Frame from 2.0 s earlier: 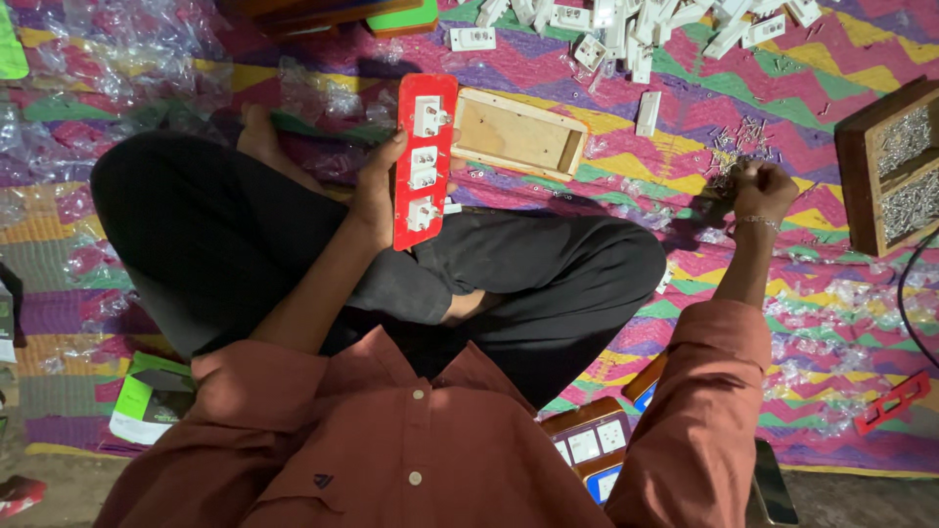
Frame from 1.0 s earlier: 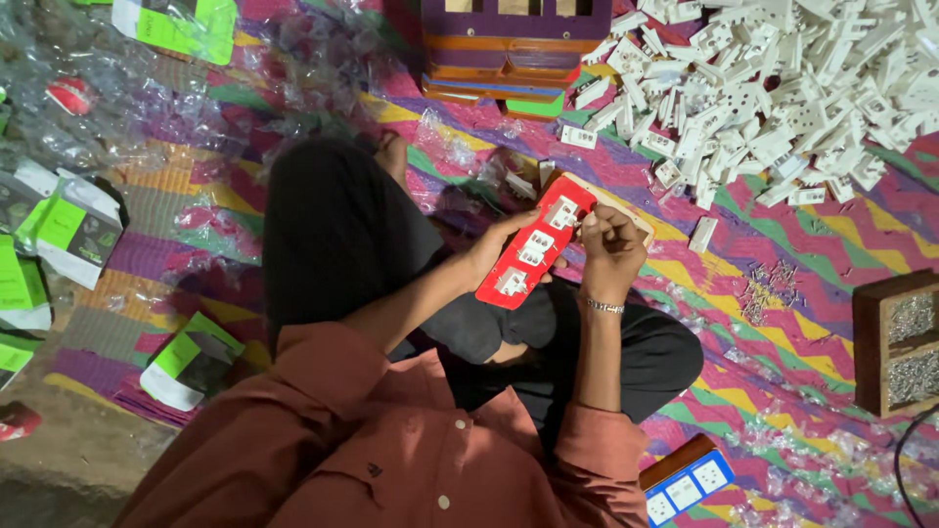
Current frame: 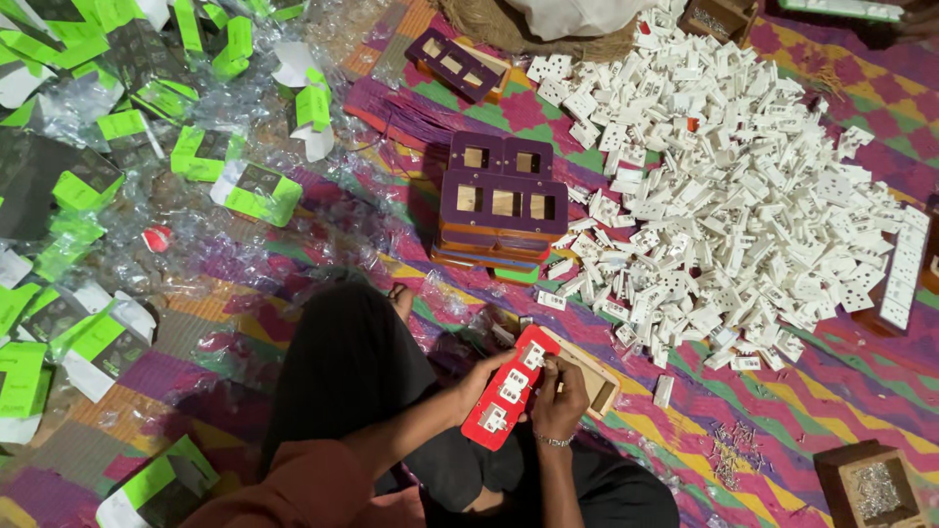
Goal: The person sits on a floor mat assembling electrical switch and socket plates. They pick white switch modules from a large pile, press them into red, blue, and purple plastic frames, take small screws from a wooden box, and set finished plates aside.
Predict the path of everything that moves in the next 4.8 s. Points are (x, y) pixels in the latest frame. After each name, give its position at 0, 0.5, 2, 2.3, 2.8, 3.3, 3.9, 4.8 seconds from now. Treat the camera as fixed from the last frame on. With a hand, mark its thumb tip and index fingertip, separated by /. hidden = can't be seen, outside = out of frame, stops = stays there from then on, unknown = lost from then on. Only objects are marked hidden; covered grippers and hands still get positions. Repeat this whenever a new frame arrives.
red switch plate with white modules: (512, 387) (510, 386) (509, 383) (506, 384) (506, 377) (499, 373) (498, 366) (511, 374)
left hand: (510, 351)/(533, 376) (509, 349)/(534, 372) (508, 346)/(531, 376) (503, 347)/(528, 376) (499, 341)/(526, 361) (488, 334)/(516, 352) (486, 328)/(514, 343) (498, 335)/(533, 361)
right hand: (551, 361)/(551, 360) (548, 370)/(551, 363) (543, 368)/(547, 361) (540, 366)/(545, 363) (525, 376)/(547, 343) (520, 376)/(538, 340) (537, 380)/(531, 348) (577, 393)/(545, 344)

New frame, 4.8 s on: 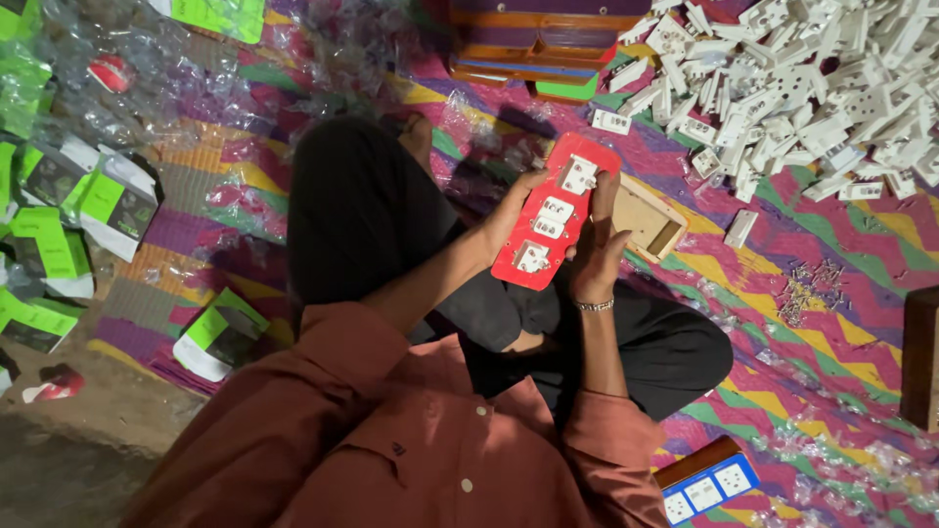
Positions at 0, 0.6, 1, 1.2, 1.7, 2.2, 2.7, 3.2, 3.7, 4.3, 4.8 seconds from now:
red switch plate with white modules: (555, 214) (557, 217) (549, 195) (551, 198) (553, 194) (552, 192) (543, 176) (531, 165) (550, 157) (534, 151) (531, 152)
left hand: (540, 169)/(582, 197) (545, 175)/(584, 202) (537, 158)/(574, 169) (540, 157)/(575, 171) (542, 161)/(554, 174) (535, 153)/(548, 172) (519, 138)/(537, 154) (500, 132)/(528, 140) (533, 150)/(544, 139) (535, 155)/(544, 150) (531, 154)/(555, 156)
right hand: (632, 236)/(598, 177) (648, 239)/(606, 177) (626, 232)/(594, 179) (615, 227)/(590, 180) (612, 228)/(580, 181) (604, 234)/(576, 192) (602, 243)/(566, 204) (604, 251)/(563, 216) (570, 216)/(579, 192) (551, 213)/(567, 183) (554, 212)/(567, 183)

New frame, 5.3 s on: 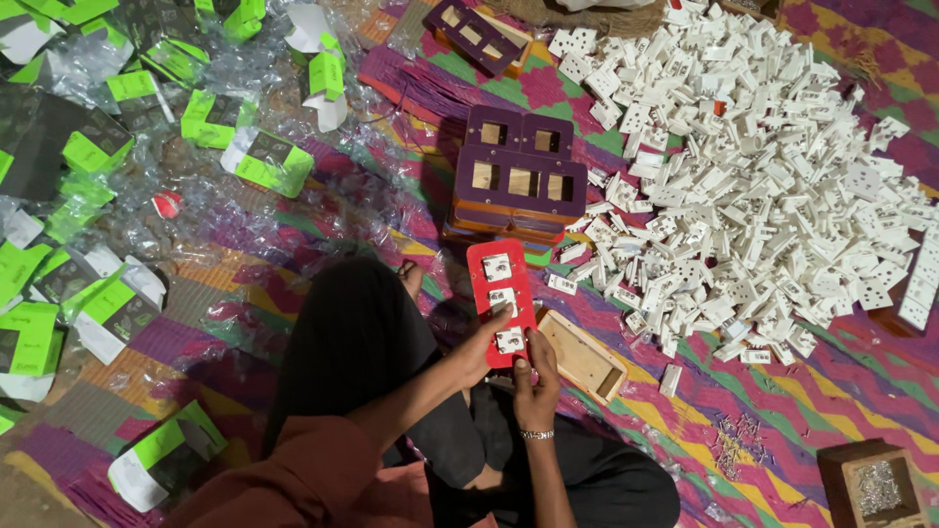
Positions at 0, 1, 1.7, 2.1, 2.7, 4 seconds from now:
red switch plate with white modules: (503, 304) (511, 308) (500, 306) (516, 310) (536, 329) (514, 372)
left hand: (507, 310)/(518, 310) (515, 318)/(520, 315) (504, 315)/(508, 310) (522, 325)/(523, 322) (533, 352)/(537, 310) (529, 359)/(532, 338)
right hand: (518, 357)/(530, 331) (518, 360)/(531, 334) (514, 362)/(526, 341) (524, 359)/(530, 352) (541, 363)/(550, 332) (540, 365)/(522, 359)

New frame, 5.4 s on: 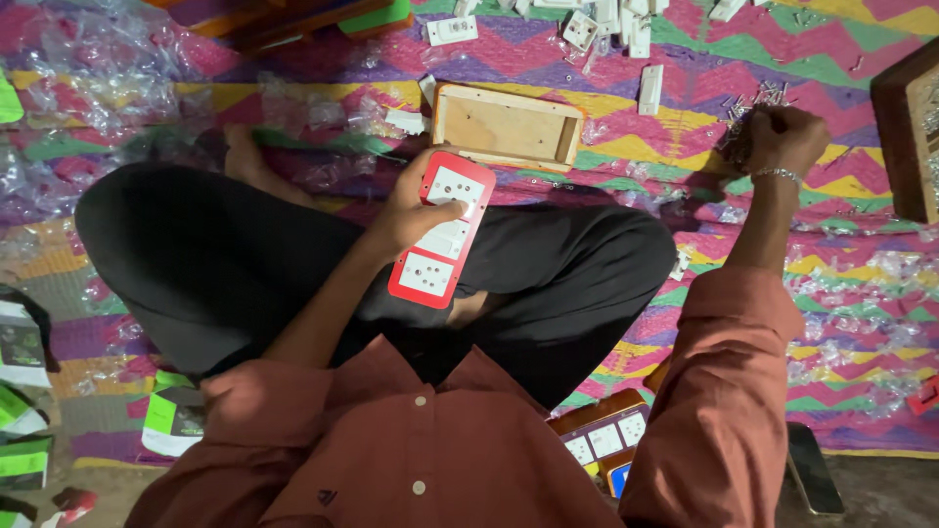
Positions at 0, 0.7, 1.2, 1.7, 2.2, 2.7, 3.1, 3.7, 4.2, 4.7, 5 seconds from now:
red switch plate with white modules: (442, 229) (457, 223) (463, 222) (461, 222) (451, 224) (429, 226) (405, 214) (418, 197) (442, 203) (443, 209) (437, 211)
left hand: (461, 210)/(460, 159) (476, 203)/(471, 149) (485, 199)/(480, 145) (485, 201)/(478, 143) (477, 194)/(467, 153) (437, 174)/(457, 160) (413, 159)/(443, 161) (424, 140)/(444, 157) (449, 147)/(457, 175) (452, 154)/(462, 182) (445, 156)/(469, 150)
right hand: (757, 105)/(768, 93) (619, 187)/(618, 186) (502, 193)/(508, 189) (491, 189)/(516, 175) (491, 200)/(490, 162) (744, 117)/(754, 108) (731, 101)/(733, 110) (711, 68)/(714, 73) (470, 164)/(470, 149) (463, 168)/(468, 149) (461, 175)/(463, 155)

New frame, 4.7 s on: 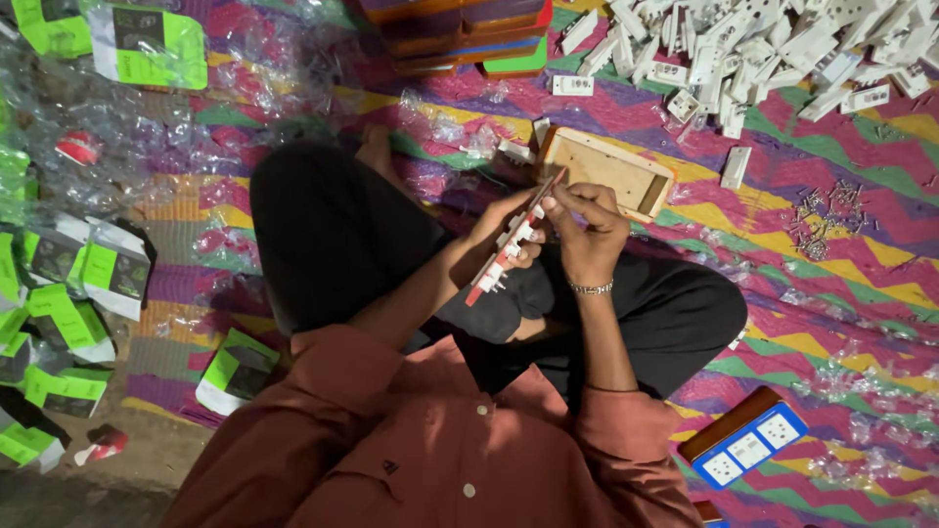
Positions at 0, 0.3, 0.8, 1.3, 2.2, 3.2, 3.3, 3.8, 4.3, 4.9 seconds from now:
red switch plate with white modules: (516, 238) (513, 238) (517, 239) (516, 238) (523, 234) (534, 225) stops
left hand: (532, 192)/(537, 218) (529, 192)/(552, 190) (535, 189)/(553, 210) (531, 194)/(549, 210) (533, 189)/(549, 171) (540, 226)/(547, 187) stops
right hand: (548, 203)/(557, 188) (546, 209)/(552, 191) (549, 209)/(558, 196) (548, 207)/(559, 203) (556, 200)/(560, 197) (565, 199)/(572, 191) stops

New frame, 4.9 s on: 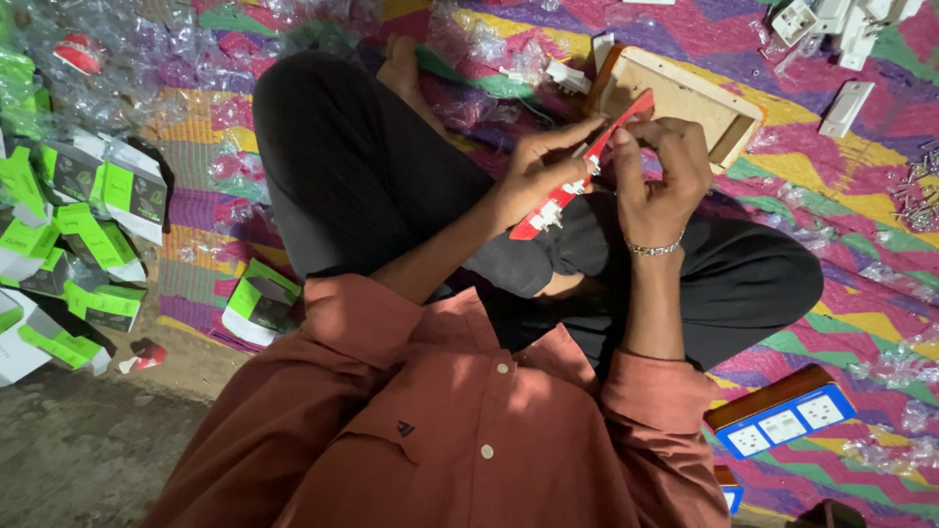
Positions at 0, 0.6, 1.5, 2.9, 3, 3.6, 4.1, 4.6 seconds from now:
left hand: (589, 166)/(603, 119) (588, 167)/(604, 122) (590, 173)/(606, 127) (589, 183)/(608, 132) (587, 181)/(608, 127) (590, 172)/(606, 128) (590, 185)/(606, 129) (583, 190)/(606, 131)
right hand: (624, 134)/(632, 133) (619, 142)/(635, 135) (640, 138)/(653, 112) (660, 126)/(656, 111) (631, 146)/(649, 110) (618, 131)/(642, 85) (644, 116)/(648, 89) (645, 117)/(650, 90)

